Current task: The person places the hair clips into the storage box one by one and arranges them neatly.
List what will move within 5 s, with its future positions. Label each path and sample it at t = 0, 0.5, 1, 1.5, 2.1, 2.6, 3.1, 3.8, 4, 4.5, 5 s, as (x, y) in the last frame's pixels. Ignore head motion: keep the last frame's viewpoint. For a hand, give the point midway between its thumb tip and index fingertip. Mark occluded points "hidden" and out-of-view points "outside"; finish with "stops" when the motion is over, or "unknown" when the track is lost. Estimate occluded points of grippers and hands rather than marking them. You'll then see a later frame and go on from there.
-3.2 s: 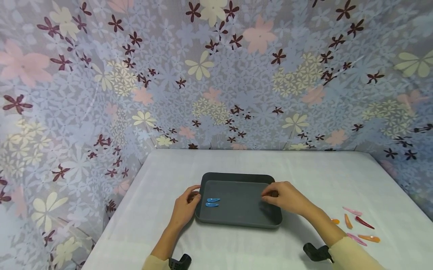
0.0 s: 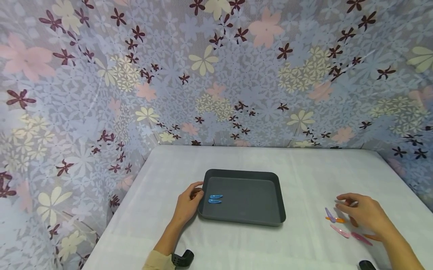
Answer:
light pink hair clip: (358, 211) (358, 211) (358, 211) (358, 210) (358, 209) (354, 207) (346, 206) (335, 203) (333, 202) (331, 202) (325, 199)
right hand: (339, 201) (355, 201) (368, 209) (371, 213) (369, 211) (365, 208) (356, 204) (343, 201) (341, 201) (339, 200) (333, 198)

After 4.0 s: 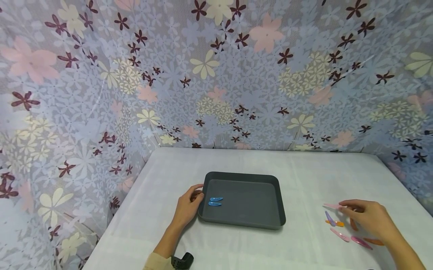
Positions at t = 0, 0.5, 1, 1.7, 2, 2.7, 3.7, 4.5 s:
light pink hair clip: (333, 206) (330, 206) (325, 203) (322, 203) (321, 203) (316, 201) (309, 199) (297, 195)
right hand: (341, 205) (338, 205) (333, 201) (329, 202) (328, 200) (323, 200) (316, 197) (304, 194)

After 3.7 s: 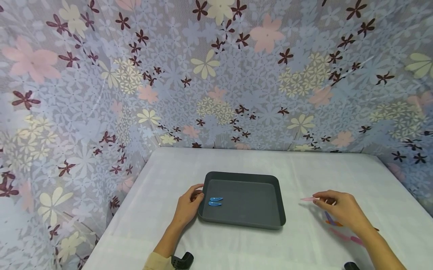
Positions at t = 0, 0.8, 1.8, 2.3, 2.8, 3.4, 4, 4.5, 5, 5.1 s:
light pink hair clip: (309, 199) (297, 195) (290, 191) (282, 191) (275, 191) (266, 191) (258, 194) (252, 192) (248, 191) (247, 191)
right hand: (316, 197) (304, 194) (296, 191) (289, 190) (282, 189) (273, 189) (264, 191) (259, 190) (255, 189) (254, 188)

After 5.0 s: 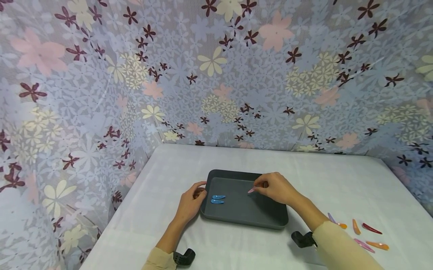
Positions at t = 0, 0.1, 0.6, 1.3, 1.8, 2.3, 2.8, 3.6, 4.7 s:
light pink hair clip: (252, 191) (251, 191) (246, 191) (240, 192) (237, 190) (232, 190) (228, 190) (223, 192) (223, 193)
right hand: (258, 188) (257, 188) (253, 188) (248, 191) (245, 189) (239, 188) (236, 189) (232, 191) (241, 192)

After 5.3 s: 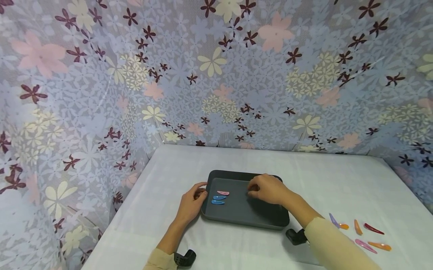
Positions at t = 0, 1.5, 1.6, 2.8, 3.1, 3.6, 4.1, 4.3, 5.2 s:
right hand: (253, 191) (278, 192) (282, 193) (306, 203) (311, 207) (317, 209) (330, 210) (334, 210) (354, 214)

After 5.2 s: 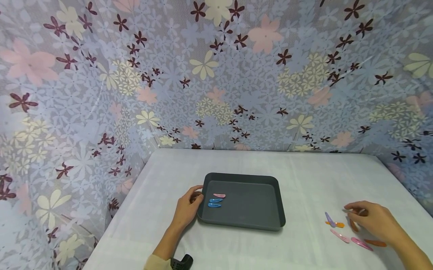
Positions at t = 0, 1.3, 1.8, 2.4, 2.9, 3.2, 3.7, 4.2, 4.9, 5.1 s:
right hand: (348, 210) (361, 222) (366, 225) (365, 224) (364, 222) (359, 222) (357, 221) (363, 225) (368, 227) (370, 229)

